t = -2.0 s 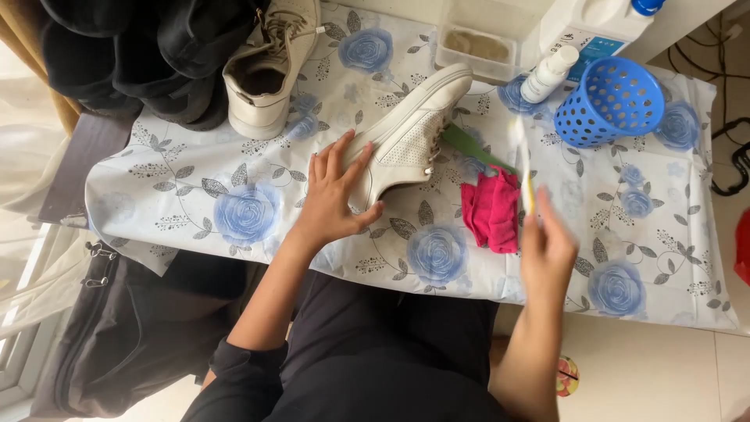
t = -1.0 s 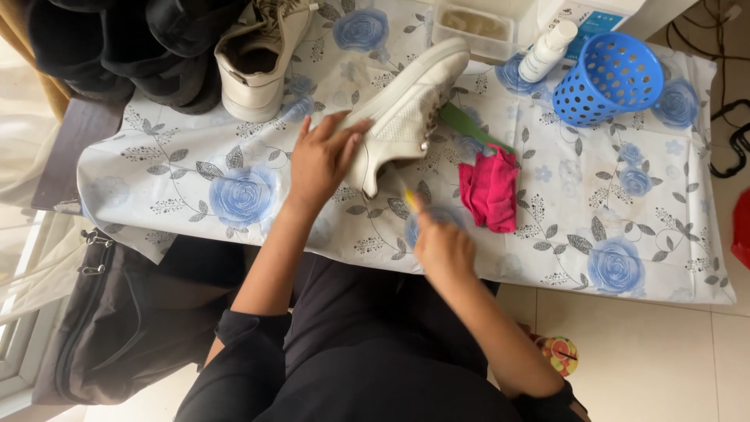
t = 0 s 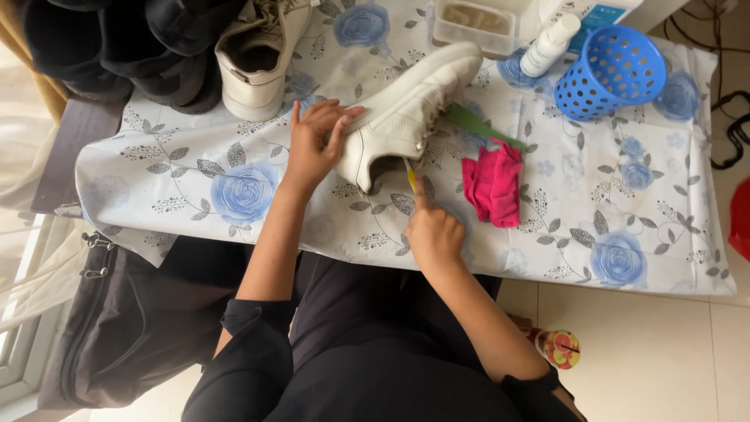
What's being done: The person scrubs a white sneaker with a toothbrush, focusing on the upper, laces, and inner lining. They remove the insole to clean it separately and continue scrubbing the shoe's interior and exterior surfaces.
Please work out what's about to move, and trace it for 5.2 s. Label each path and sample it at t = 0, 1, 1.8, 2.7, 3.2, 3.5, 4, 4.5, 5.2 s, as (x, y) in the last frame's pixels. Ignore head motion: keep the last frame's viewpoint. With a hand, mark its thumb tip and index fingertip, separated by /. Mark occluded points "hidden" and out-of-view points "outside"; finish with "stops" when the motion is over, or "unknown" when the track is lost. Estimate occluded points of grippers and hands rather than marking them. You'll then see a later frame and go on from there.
yellow and white toothbrush: (412, 179) (381, 215) (407, 187) (406, 183) (401, 196) (405, 199) (380, 223) (383, 204) (373, 199)
left hand: (350, 116)/(363, 113) (354, 116)/(365, 113) (349, 111)/(362, 110) (347, 106)/(362, 108) (354, 119)/(369, 120) (357, 121)/(370, 121) (354, 117)/(367, 118) (350, 112)/(366, 113) (338, 96)/(354, 98)
right hand: (416, 223)/(420, 180) (394, 253)/(387, 217) (414, 228)/(412, 189) (412, 223)/(412, 183) (408, 228)/(405, 192) (415, 239)/(414, 200) (397, 264)/(386, 225) (399, 238)/(384, 201) (391, 225)/(381, 196)

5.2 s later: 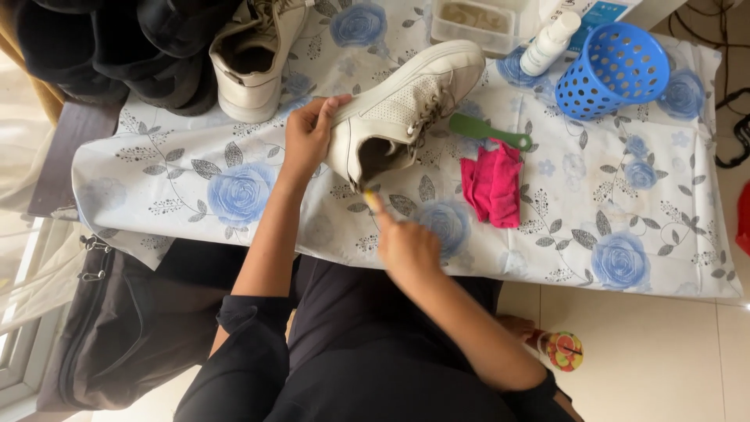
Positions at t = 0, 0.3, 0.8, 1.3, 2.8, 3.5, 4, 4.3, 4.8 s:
white sneaker: (401, 111) (402, 112) (393, 100) (386, 92) (427, 130) (419, 111) (416, 116) (421, 123) (425, 127)
yellow and white toothbrush: (370, 199) (375, 203) (432, 197) (513, 26) (406, 225) (425, 221) (416, 214) (442, 205) (415, 228)
left hand: (334, 95)/(350, 97) (335, 96)/(351, 98) (324, 86)/(340, 88) (364, 126)/(339, 98) (386, 155)/(395, 138) (398, 133)/(396, 128) (378, 153)/(395, 129) (393, 141)/(403, 142) (384, 164)/(399, 150)
right hand: (389, 226)/(379, 196) (392, 236)/(380, 201) (467, 202)/(455, 183) (526, 41)/(518, 49) (419, 259)/(412, 227) (434, 255)/(429, 242) (420, 248)/(417, 228) (447, 238)/(447, 209) (424, 262)/(420, 226)

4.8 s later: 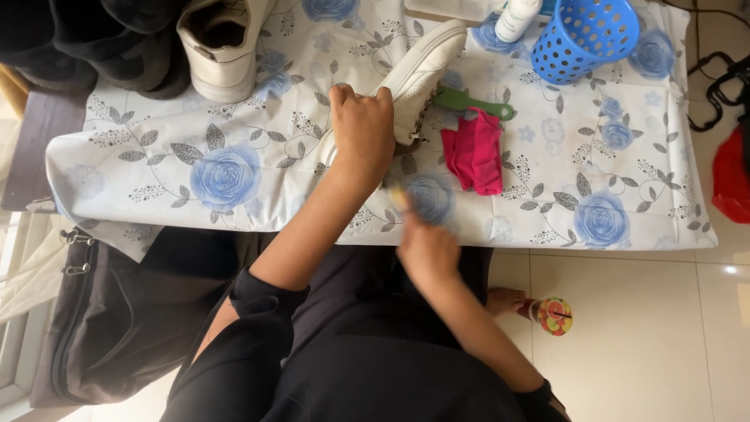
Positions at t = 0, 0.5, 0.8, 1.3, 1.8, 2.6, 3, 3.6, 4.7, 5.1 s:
yellow and white toothbrush: (398, 198) (383, 210) (386, 208) (433, 182) (392, 197) (393, 184) (385, 178) (386, 172) (408, 138) (407, 132)
left hand: (363, 134)/(377, 119) (364, 136)/(378, 118) (364, 139)/(378, 119) (360, 137)/(375, 118) (357, 136)/(375, 114) (361, 133)/(372, 110) (358, 122)/(361, 110) (351, 121)/(369, 104) (351, 111)/(363, 95) (355, 112)/(364, 96)
right hand: (410, 230)/(403, 195) (391, 241)/(385, 211) (395, 244)/(390, 209) (441, 216)/(439, 187) (408, 227)/(399, 212) (405, 222)/(398, 189) (386, 217)/(389, 176) (382, 217)/(392, 171) (414, 171)/(410, 170) (403, 165)/(398, 172)

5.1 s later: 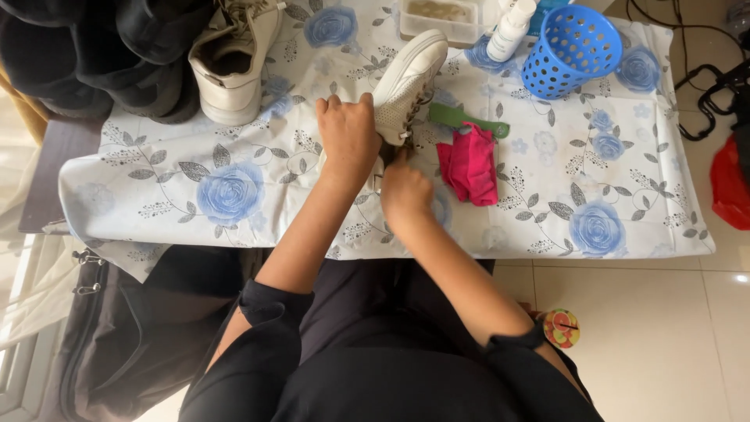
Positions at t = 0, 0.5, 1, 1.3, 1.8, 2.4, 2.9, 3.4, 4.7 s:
white sneaker: (389, 105) (388, 107) (390, 108) (390, 107) (388, 110) (391, 94) (394, 91) (399, 97) (398, 108)
yellow and white toothbrush: (405, 148) (388, 195) (405, 156) (406, 155) (435, 171) (478, 0) (510, 22) (397, 187) (410, 197)
left hand: (355, 129)/(363, 115) (350, 127)/(362, 115) (350, 129)/(365, 118) (351, 127)/(365, 117) (352, 136)/(362, 127) (345, 125)/(359, 125) (350, 130)/(358, 122) (361, 135)/(368, 114) (367, 133)/(371, 129)
right hand: (402, 179)/(398, 185) (396, 221)/(397, 198) (402, 177)/(402, 173) (404, 181)/(404, 177) (450, 191)/(433, 173) (489, 6)/outside (523, 39)/(520, 25) (417, 215)/(403, 185) (423, 230)/(410, 195)

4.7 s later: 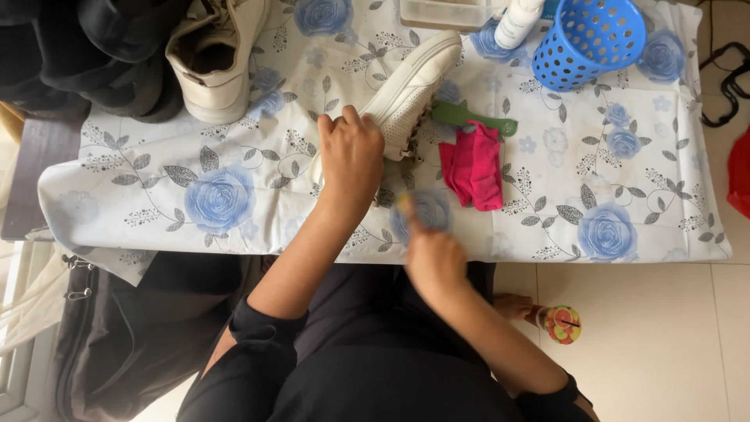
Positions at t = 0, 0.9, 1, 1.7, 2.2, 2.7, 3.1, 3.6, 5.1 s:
yellow and white toothbrush: (404, 205) (380, 180) (380, 185) (396, 173) (389, 202) (400, 169) (401, 169) (402, 177) (408, 170)
left hand: (357, 139)/(361, 135) (352, 134)/(360, 131) (350, 132)/(358, 128) (343, 141)/(354, 138) (338, 137)/(346, 128) (337, 140)/(347, 133) (339, 138)/(349, 132) (347, 144)/(356, 144) (351, 147)/(359, 145)
right hand: (418, 240)/(405, 203) (386, 214)/(389, 186) (386, 222)/(389, 194) (398, 211)/(402, 185) (389, 233)/(393, 207) (389, 188)/(393, 178) (396, 183)/(398, 162) (385, 190)/(382, 193) (384, 183)/(389, 184)

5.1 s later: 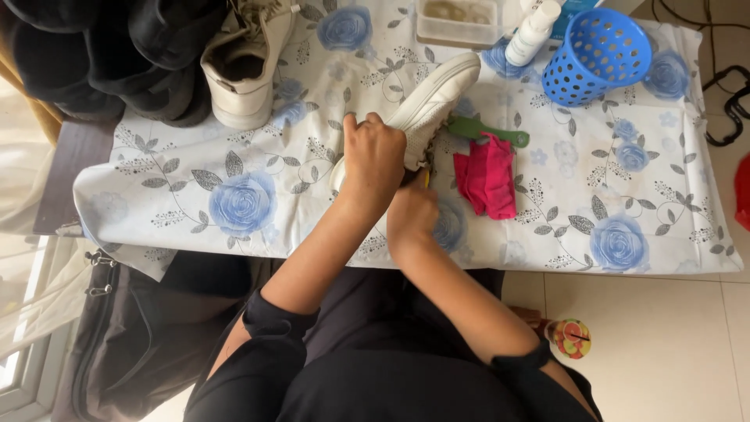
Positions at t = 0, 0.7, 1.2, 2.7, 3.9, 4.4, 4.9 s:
white sneaker: (410, 124) (407, 119) (408, 120) (412, 131) (394, 123) (391, 123) (392, 84)
yellow and white toothbrush: (427, 178) (425, 179) (422, 173) (397, 233) (492, 1) (496, 18) (515, 13)
left hand: (376, 155)/(383, 152) (365, 147)/(372, 142) (368, 150)/(375, 145) (382, 170)/(384, 152) (390, 148)/(384, 139) (395, 104)/(394, 89) (380, 67)/(379, 67)
right hand: (404, 190)/(408, 191) (425, 202)/(429, 177) (411, 190)/(410, 189) (413, 272)/(402, 234) (504, 25)/(502, 18) (505, 31)/(500, 19) (523, 32)/(522, 12)

